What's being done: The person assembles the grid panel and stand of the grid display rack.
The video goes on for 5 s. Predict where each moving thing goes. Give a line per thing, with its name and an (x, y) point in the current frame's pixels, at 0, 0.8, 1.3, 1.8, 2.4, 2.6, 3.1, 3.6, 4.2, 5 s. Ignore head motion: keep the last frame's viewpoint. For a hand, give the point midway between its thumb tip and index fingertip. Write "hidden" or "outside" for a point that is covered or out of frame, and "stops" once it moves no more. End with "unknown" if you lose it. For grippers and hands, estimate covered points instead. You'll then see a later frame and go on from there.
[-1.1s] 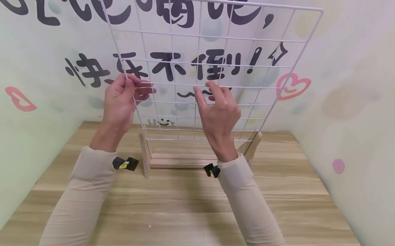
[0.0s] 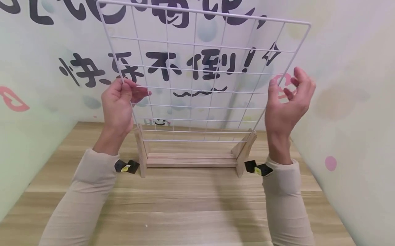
white wire grid panel: (197, 81) (198, 86) (199, 86) (198, 90) (196, 97) (196, 98) (197, 103) (197, 106) (196, 109) (196, 114)
left hand: (134, 83) (137, 87) (138, 87) (137, 91) (138, 99) (140, 101) (140, 104) (143, 108) (145, 113) (144, 117)
right hand: (280, 73) (270, 86) (270, 88) (267, 89) (262, 97) (262, 99) (260, 104) (258, 107) (256, 111) (253, 115)

